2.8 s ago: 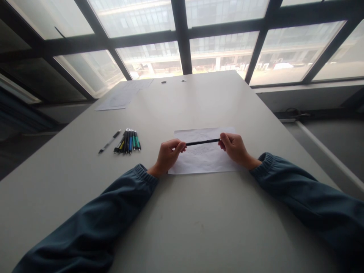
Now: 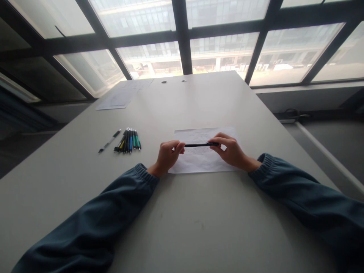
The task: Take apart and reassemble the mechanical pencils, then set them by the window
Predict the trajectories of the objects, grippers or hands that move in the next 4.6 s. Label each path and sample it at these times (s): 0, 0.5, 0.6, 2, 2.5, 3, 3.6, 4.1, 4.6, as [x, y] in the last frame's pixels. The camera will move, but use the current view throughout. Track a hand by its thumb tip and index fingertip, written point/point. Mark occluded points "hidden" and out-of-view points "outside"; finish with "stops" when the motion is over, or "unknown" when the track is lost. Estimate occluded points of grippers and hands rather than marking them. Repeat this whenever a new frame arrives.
black mechanical pencil (barrel): [202, 145] [203, 142] [203, 142] [205, 142] [208, 140] [215, 131] [210, 136] [207, 140] [206, 140]
thin inner lead tube: hidden hidden hidden hidden hidden [187, 136] [199, 150] stops
small metal pencil tip: hidden [183, 143] [185, 141] [189, 147] [189, 146] [178, 139] [187, 149] stops
left hand: [185, 142]/[182, 154] [180, 140]/[183, 138] [185, 143]/[183, 135] [190, 146]/[191, 146] [190, 147]/[191, 146] [179, 140]/[180, 139] [190, 150]/[191, 151] stops
right hand: [211, 146]/[208, 143] [212, 145]/[209, 142] [212, 144]/[209, 141] [215, 141]/[211, 140] [217, 138]/[214, 137] [225, 132]/[222, 129] [216, 137]/[214, 134] [211, 143]/[209, 140] [208, 150]/[209, 152]

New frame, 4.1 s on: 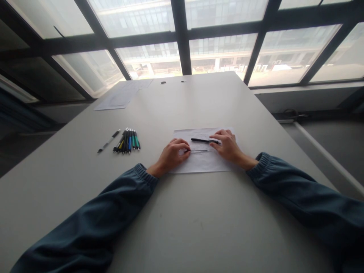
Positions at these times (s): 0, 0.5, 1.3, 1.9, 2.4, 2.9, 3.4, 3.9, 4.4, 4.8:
thin inner lead tube: [198, 151] [198, 150] [202, 147] [201, 148] [201, 147] [200, 143] [199, 146] [199, 150] [198, 149] [202, 141]
left hand: [189, 151]/[191, 152] [190, 149]/[190, 150] [187, 146]/[188, 145] [187, 151]/[187, 151] [187, 150]/[188, 151] [186, 146]/[187, 147] [188, 148]/[188, 148] [191, 151]/[191, 152] [187, 147]/[190, 145] [192, 153]/[192, 151]
right hand: [210, 143]/[209, 140] [207, 150]/[208, 152] [212, 141]/[212, 145] [209, 145]/[209, 147] [210, 147]/[210, 150] [211, 143]/[211, 147] [210, 145]/[210, 148] [207, 150]/[207, 153] [208, 147]/[208, 151] [212, 142]/[211, 145]

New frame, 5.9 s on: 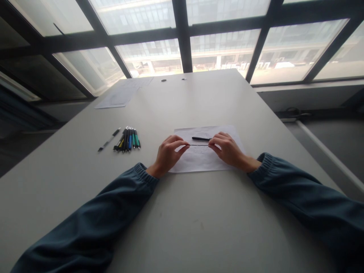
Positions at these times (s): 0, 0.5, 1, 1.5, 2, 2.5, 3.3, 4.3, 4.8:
black mechanical pencil (barrel): [205, 139] [205, 139] [205, 139] [205, 139] [207, 142] [213, 133] [210, 136] [204, 144] [204, 145]
thin inner lead tube: [199, 145] [199, 146] [199, 148] [200, 148] [196, 142] [187, 130] [191, 139] hidden hidden
small metal pencil tip: [188, 145] [189, 146] [190, 148] [189, 148] [186, 143] [177, 135] [184, 139] [188, 144] [187, 146]
left hand: [189, 146]/[189, 145] [190, 148]/[191, 146] [192, 150]/[193, 149] [190, 149]/[192, 149] [187, 144]/[188, 145] [178, 136]/[179, 136] [184, 141]/[185, 141] [190, 148]/[191, 143] [191, 149]/[190, 142]
right hand: [209, 145]/[209, 148] [209, 147]/[209, 150] [208, 148]/[208, 151] [217, 137]/[209, 133] [211, 145]/[210, 144] [218, 135]/[216, 135] [217, 137]/[214, 137] [209, 146]/[207, 146] [209, 146]/[207, 146]

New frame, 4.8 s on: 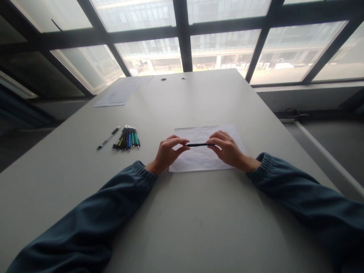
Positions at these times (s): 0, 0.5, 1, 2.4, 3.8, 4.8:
left hand: [190, 148]/[189, 142] [190, 147]/[189, 141] [191, 149]/[190, 141] [191, 147]/[188, 134] [186, 142]/[185, 148] [190, 146]/[189, 144]

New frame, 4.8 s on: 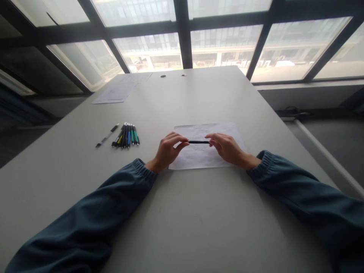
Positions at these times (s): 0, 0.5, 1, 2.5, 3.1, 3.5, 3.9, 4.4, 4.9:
black mechanical pencil (barrel): [202, 142] [203, 143] [210, 139] [225, 138] [229, 136] [230, 133] [230, 133] [233, 130] [220, 136]
left hand: [190, 144]/[189, 142] [190, 143]/[188, 142] [192, 152]/[192, 152] [192, 153]/[196, 149] [194, 159]/[198, 150] [194, 159]/[199, 150] [194, 159]/[198, 150] [194, 159]/[198, 150] [192, 151]/[192, 147]
right hand: [211, 142]/[205, 139] [210, 141]/[206, 139] [218, 130]/[216, 133] [230, 122]/[221, 129] [215, 133]/[216, 133] [215, 135]/[218, 137] [215, 135]/[218, 137] [218, 130]/[221, 133] [213, 137]/[215, 138]

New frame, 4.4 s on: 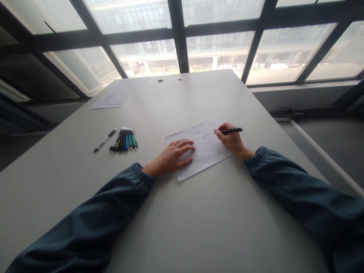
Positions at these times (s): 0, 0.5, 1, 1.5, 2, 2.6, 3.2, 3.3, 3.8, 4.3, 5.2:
black mechanical pencil (barrel): [230, 130] [216, 136] [203, 143] [200, 139] [193, 136] [191, 136] [194, 131] [205, 122] [254, 111] stops
left hand: [192, 160]/[196, 151] [190, 152]/[189, 148] [188, 149]/[189, 148] [184, 144]/[186, 140] [178, 138]/[179, 135] [175, 136]/[176, 140] [174, 136]/[173, 129] [174, 136]/[171, 126] [176, 138]/[176, 129] [176, 138]/[176, 128] [176, 139]/[180, 135]
right hand: [215, 130]/[218, 133] [210, 137]/[212, 138] [209, 136]/[203, 140] [214, 130]/[207, 135] [208, 136]/[208, 135] [210, 137]/[208, 138] [215, 134]/[213, 136] [222, 127]/[220, 129] [262, 117]/[261, 118] [258, 119]/[258, 120] [263, 113]/[258, 116]

